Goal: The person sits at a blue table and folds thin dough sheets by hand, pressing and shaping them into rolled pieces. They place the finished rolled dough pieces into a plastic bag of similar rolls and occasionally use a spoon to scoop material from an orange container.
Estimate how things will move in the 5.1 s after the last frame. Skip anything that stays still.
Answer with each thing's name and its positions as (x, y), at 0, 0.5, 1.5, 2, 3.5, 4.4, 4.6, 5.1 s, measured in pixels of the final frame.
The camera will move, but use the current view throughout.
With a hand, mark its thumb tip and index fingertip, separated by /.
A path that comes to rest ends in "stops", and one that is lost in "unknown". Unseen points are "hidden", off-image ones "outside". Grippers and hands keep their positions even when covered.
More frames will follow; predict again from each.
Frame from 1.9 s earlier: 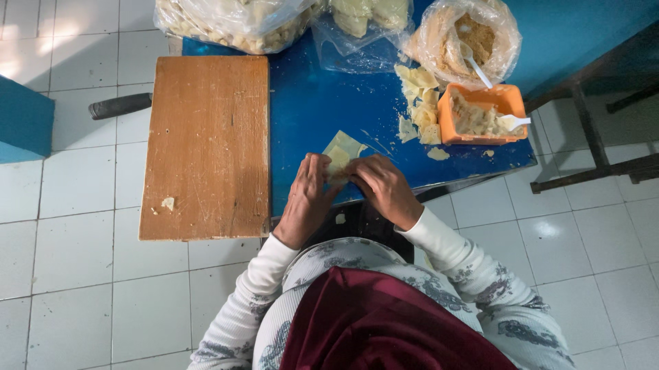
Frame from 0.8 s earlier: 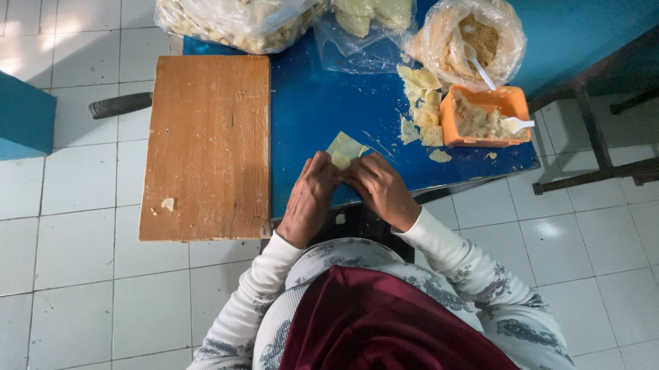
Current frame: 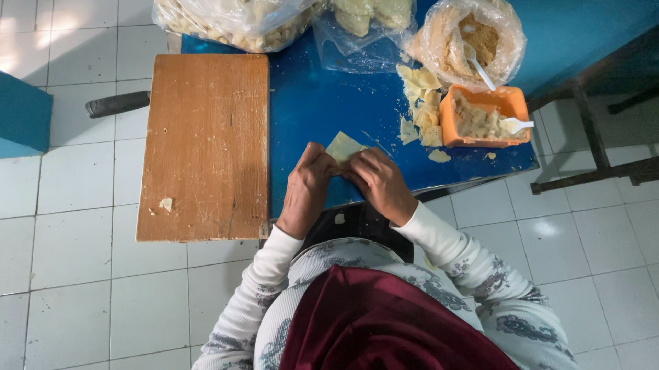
thin dough sheet (first roll): (341, 164) (339, 162) (341, 144) hidden hidden hidden hidden hidden
white plastic spoon: (478, 66) (478, 66) (478, 66) hidden (487, 64) (359, 163) (359, 166) (358, 170)
left hand: (332, 167)/(333, 166) (329, 164)/(330, 160) (329, 160)/(320, 157) (337, 149)/(329, 149) (319, 171)/(314, 162) (323, 172)/(313, 161) stops
right hand: (347, 173)/(347, 163) (352, 173)/(341, 160) (349, 146)/(346, 136) outside (513, 76)/(508, 69) (383, 163)/(379, 158) (385, 164)/(379, 161) (392, 171)/(379, 166)

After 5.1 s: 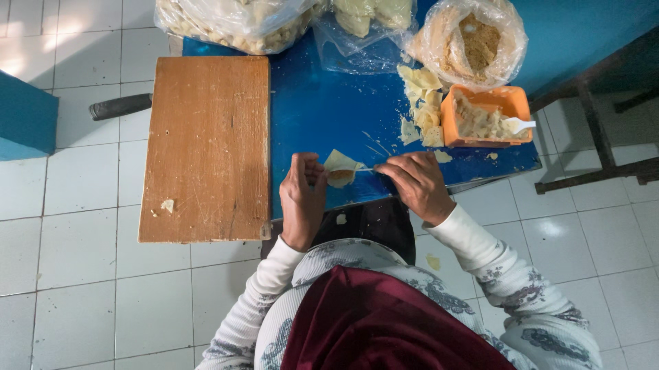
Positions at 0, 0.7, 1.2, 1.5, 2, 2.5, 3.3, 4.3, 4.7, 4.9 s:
white plastic spoon: (359, 171) (490, 48) (475, 73) stops
left hand: (325, 171)/(315, 159) (328, 173)/(320, 161) (341, 182)/(336, 160) (347, 182)/(347, 161) (348, 180)/(350, 167) (347, 189)/(336, 164) (342, 190)/(336, 173) (330, 166)/(331, 166) (337, 178)/(339, 171) (338, 176)/(339, 170)
right hand: (393, 172)/(380, 167) (511, 64)/(506, 57) (365, 171)/(358, 160) (365, 166)/(362, 162) (368, 166)/(361, 158) (359, 181)/(355, 163) (356, 185)/(347, 165) (350, 165)/(347, 160) (350, 179)/(352, 169) (349, 178)/(350, 169)

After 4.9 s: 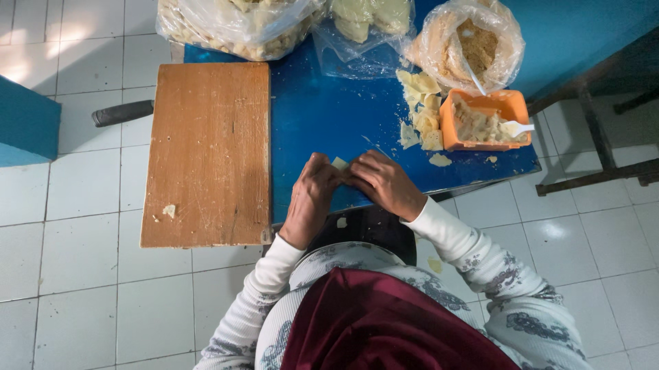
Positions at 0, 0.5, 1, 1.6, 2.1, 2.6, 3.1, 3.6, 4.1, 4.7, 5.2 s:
thin dough sheet (second roll): (340, 169) (339, 168) (337, 164) (335, 157) (333, 86) hidden hidden hidden hidden hidden hidden
clear plastic bag of dough sheets: (364, 30) (364, 30) (364, 30) (364, 30) (364, 30) (364, 30) (364, 30) (364, 30) (364, 30) (367, 2) outside
left hand: (338, 179)/(339, 174) (333, 173)/(334, 170) (331, 173)/(333, 161) (323, 167)/(329, 154) (321, 168)/(318, 155) (359, 206)/(363, 190) outside (596, 366)/(631, 344) (371, 178)/(373, 158) (353, 179)/(352, 157) (354, 179)/(352, 157)
right hand: (349, 181)/(350, 173) (346, 178)/(346, 170) (357, 178)/(344, 164) (353, 168)/(340, 149) (342, 96)/(338, 83) outside (403, 75)/(393, 44) (410, 70)/(402, 56) (383, 34)/outside (368, 17)/outside outside

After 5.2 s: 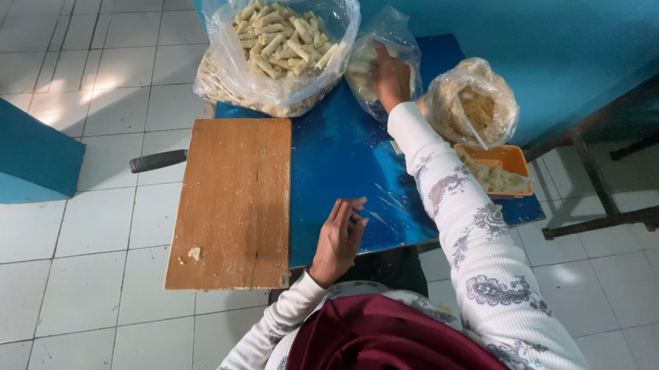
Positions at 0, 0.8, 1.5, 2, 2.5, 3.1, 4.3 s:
clear plastic bag of dough sheets: (381, 64) (379, 73) (384, 71) (382, 78) stops
small stack of dough sheets: hidden (328, 189) (338, 194) (339, 191) (343, 194) (344, 206) (339, 192)
left hand: (365, 221)/(364, 201) (322, 192)/(335, 186) (325, 201)/(339, 191) (307, 195)/(338, 180) (327, 202)/(338, 181) (336, 205)/(333, 206) (339, 201)/(341, 192)
right hand: (370, 43)/(366, 46) (344, 187)/(337, 180) (358, 95)/(370, 92) (349, 200)/(349, 187) (351, 206)/(352, 195) (358, 196)/(357, 200) (347, 203)/(351, 192)

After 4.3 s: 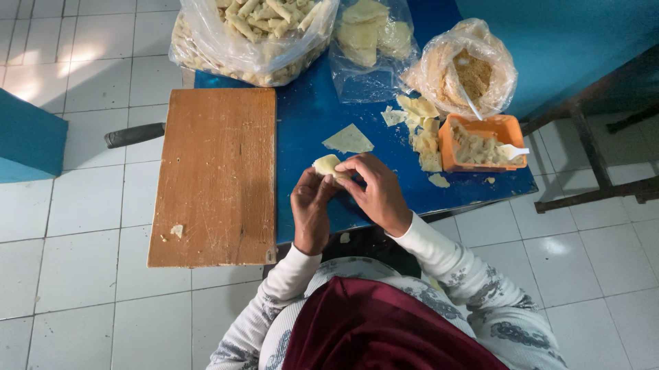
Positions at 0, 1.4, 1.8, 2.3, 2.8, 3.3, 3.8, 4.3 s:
small stack of dough sheets: (329, 168) (329, 176) (338, 177) (336, 183) (325, 185) (330, 181) (349, 161) (352, 164)
left hand: (329, 177)/(331, 167) (321, 178)/(322, 179) (321, 176)/(333, 177) (319, 176)/(325, 180) (323, 183)/(310, 187) (329, 185)/(312, 169) (343, 168)/(330, 145) (355, 186)/(355, 162)
right hand: (337, 179)/(341, 167) (346, 179)/(345, 164) (346, 174)/(345, 167) (357, 167)/(351, 166) (362, 158)/(354, 146) (357, 170)/(352, 159) (363, 157)/(371, 153) (363, 156)/(369, 150)

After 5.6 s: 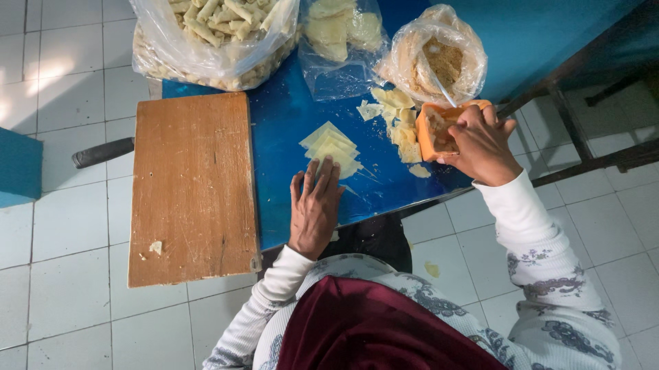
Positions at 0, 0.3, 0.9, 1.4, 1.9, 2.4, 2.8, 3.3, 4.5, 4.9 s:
right hand: (441, 165)/(452, 139) (436, 165)/(431, 127) (363, 156)/(338, 145) (368, 160)/(332, 148) (367, 141)/(332, 132) (364, 139)/(330, 128) (361, 128)/(335, 116) (360, 138)/(329, 124) (383, 138)/(356, 130) (357, 128)/(331, 119)

